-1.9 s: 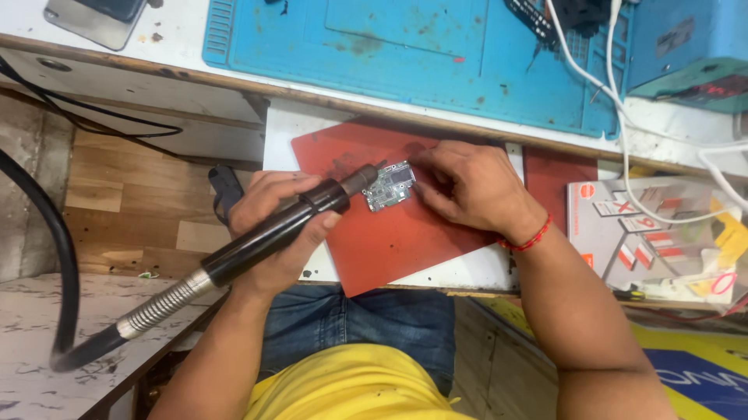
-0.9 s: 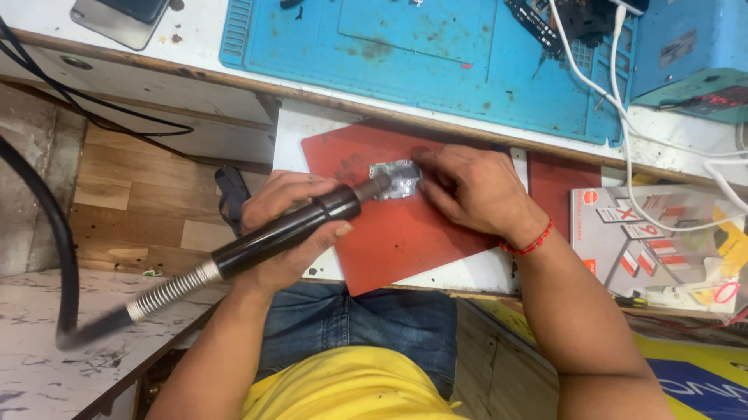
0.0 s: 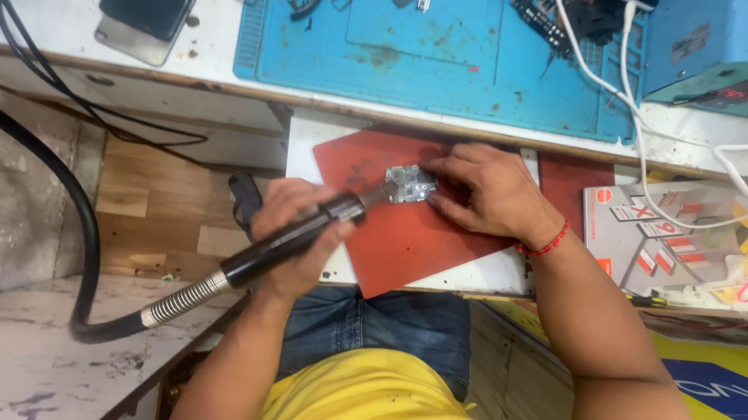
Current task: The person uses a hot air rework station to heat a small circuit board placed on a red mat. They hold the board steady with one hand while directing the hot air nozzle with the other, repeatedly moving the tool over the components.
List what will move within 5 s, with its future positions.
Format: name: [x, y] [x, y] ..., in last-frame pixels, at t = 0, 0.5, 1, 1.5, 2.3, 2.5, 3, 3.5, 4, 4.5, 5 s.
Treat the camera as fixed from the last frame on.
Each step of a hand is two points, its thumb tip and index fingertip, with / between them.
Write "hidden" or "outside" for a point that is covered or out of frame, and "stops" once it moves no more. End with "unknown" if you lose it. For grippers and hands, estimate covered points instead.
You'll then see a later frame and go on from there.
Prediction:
black hot air gun handpiece: [289, 241] [291, 245] [284, 239] [307, 252] [307, 245] [305, 248] [309, 257] [286, 242] [297, 245] [305, 242] [303, 243]
left hand: [348, 220]/[328, 193] [354, 232]/[340, 210] [341, 214]/[322, 186] [369, 244]/[352, 216] [367, 236]/[349, 204] [362, 235]/[347, 209] [370, 245]/[351, 209] [349, 230]/[333, 199] [356, 234]/[339, 201] [367, 234]/[348, 198] [369, 234]/[348, 198]
right hand: [436, 199]/[429, 169] [471, 164]/[470, 163] [443, 178]/[441, 164] [448, 250]/[460, 216] [434, 200]/[422, 174] [427, 206]/[422, 170] [427, 200]/[422, 166] [423, 196]/[416, 156] [434, 199]/[419, 156] [434, 194]/[420, 165] [428, 192]/[419, 162]

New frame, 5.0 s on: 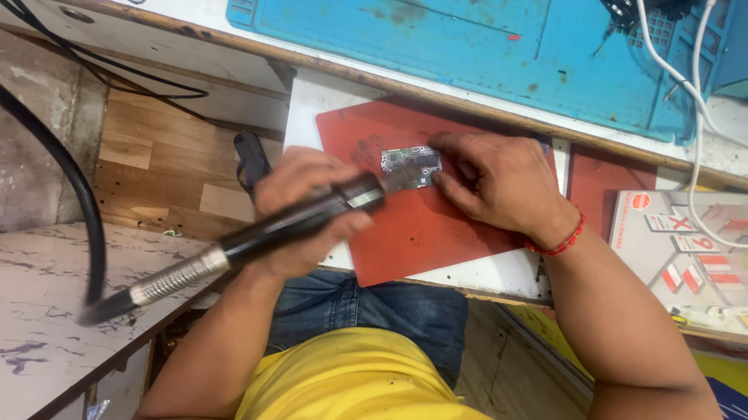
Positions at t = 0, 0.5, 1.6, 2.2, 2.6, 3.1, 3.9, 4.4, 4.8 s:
black hot air gun handpiece: [296, 222] [291, 211] [294, 223] [293, 227] [291, 225] [311, 230] [298, 217] [289, 230] [305, 234]
small phone circuit board: [411, 167] [416, 163] [411, 168] [414, 171] [420, 171] [418, 171] [414, 172] [415, 183] [415, 181]
left hand: [370, 220]/[350, 176] [360, 210]/[339, 168] [360, 210]/[339, 172] [361, 218]/[348, 186] [357, 209]/[336, 177] [375, 226]/[358, 184] [364, 213]/[344, 177] [352, 218]/[331, 178] [373, 230]/[353, 188]
right hand: [441, 177]/[435, 143] [442, 172]/[437, 140] [447, 177]/[438, 143] [449, 184]/[437, 150] [452, 177]/[438, 146] [452, 185]/[436, 149] [448, 178]/[442, 146] [450, 190]/[440, 156] [449, 191]/[440, 156]

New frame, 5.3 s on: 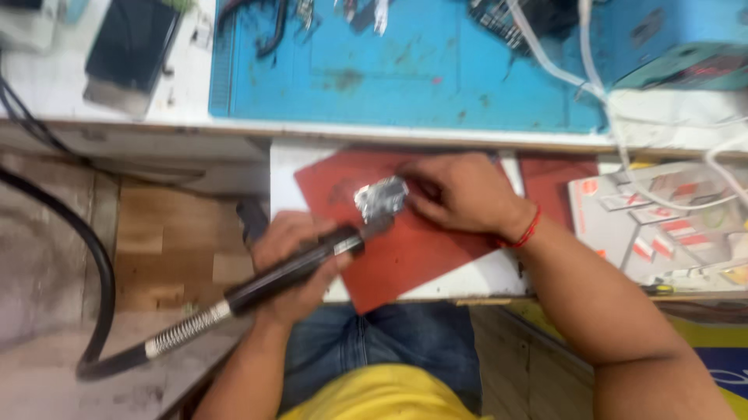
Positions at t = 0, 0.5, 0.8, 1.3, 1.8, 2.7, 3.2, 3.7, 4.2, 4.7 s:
black hot air gun handpiece: [292, 272] [292, 262] [284, 253] [281, 251] [284, 257] [276, 253] [282, 258] [286, 269] [277, 256] [270, 255]
left hand: [348, 255]/[330, 226] [346, 257]/[328, 223] [340, 235]/[319, 212] [339, 234]/[316, 209] [343, 236]/[322, 206] [335, 241]/[318, 214] [345, 249]/[327, 220] [340, 252]/[325, 223] [338, 241]/[319, 212] [332, 239]/[313, 214]
right hand: [411, 195]/[396, 171] [411, 194]/[396, 169] [412, 197]/[393, 164] [409, 194]/[394, 168] [406, 196]/[393, 172] [429, 176]/[410, 153] [423, 190]/[408, 169] [461, 169]/[430, 121] [414, 203]/[390, 180] [408, 202]/[393, 176]

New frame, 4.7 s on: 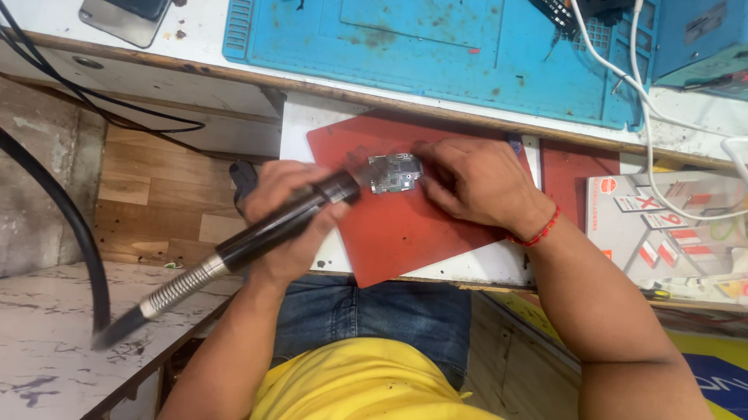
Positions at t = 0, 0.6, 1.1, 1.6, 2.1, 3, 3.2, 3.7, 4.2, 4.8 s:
black hot air gun handpiece: [284, 222] [296, 234] [300, 232] [304, 233] [298, 231] [300, 224] [288, 217] [281, 214] [284, 213] [300, 230]
left hand: [352, 210]/[333, 182] [354, 218]/[335, 189] [356, 220]/[337, 192] [362, 225]/[344, 190] [354, 218]/[333, 186] [359, 212]/[338, 182] [355, 209]/[338, 187] [349, 206]/[330, 178] [351, 209]/[328, 182] [357, 219]/[336, 182]

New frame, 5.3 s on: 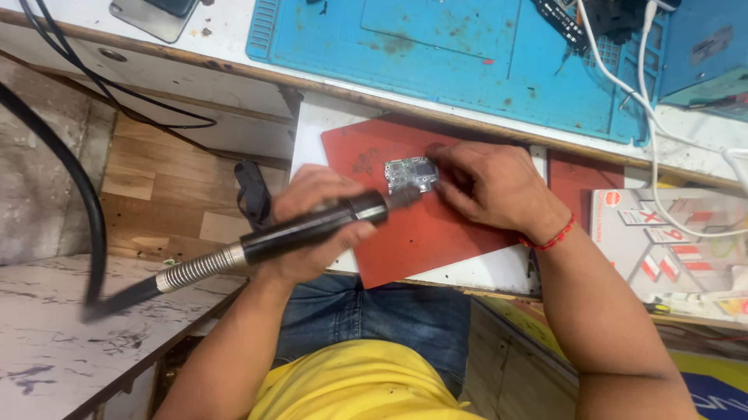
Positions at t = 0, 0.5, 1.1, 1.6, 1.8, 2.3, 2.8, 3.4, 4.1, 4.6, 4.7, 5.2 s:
black hot air gun handpiece: [310, 229] [312, 232] [315, 235] [308, 233] [302, 228] [295, 230] [296, 234] [299, 223] [316, 225] [309, 225] stops
left hand: [366, 222]/[354, 193] [370, 223]/[352, 189] [375, 233]/[360, 197] [368, 225]/[353, 196] [360, 220]/[343, 185] [354, 211]/[340, 188] [352, 214]/[338, 191] [373, 228]/[352, 190] [378, 223]/[359, 186] [375, 221]/[352, 188] stops
right hand: [443, 186]/[431, 155] [445, 185]/[437, 157] [466, 206]/[593, 130] [445, 181]/[439, 157] [444, 183]/[430, 156] [428, 199]/[428, 150] [440, 188]/[432, 148] [446, 184]/[436, 158] stops

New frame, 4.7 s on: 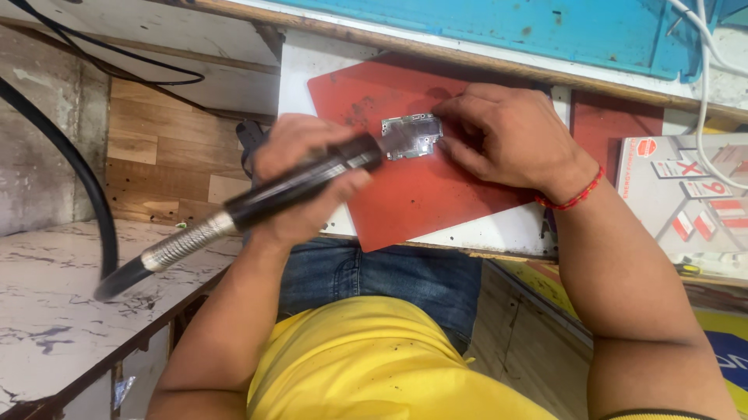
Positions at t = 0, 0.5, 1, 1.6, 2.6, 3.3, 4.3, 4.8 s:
black hot air gun handpiece: [299, 183] [297, 182] [298, 184] [274, 176] [291, 184] [297, 185] [311, 202] [309, 196]
small phone circuit board: [411, 135] [414, 132] [414, 133] [421, 129] [422, 125] [413, 131] [413, 137] [408, 131]
left hand: [371, 176]/[348, 140] [369, 174]/[346, 138] [364, 173]/[341, 136] [345, 157]/[328, 133] [356, 171]/[339, 143] [367, 185]/[342, 132] [374, 192]/[352, 145] [370, 198]/[354, 153]

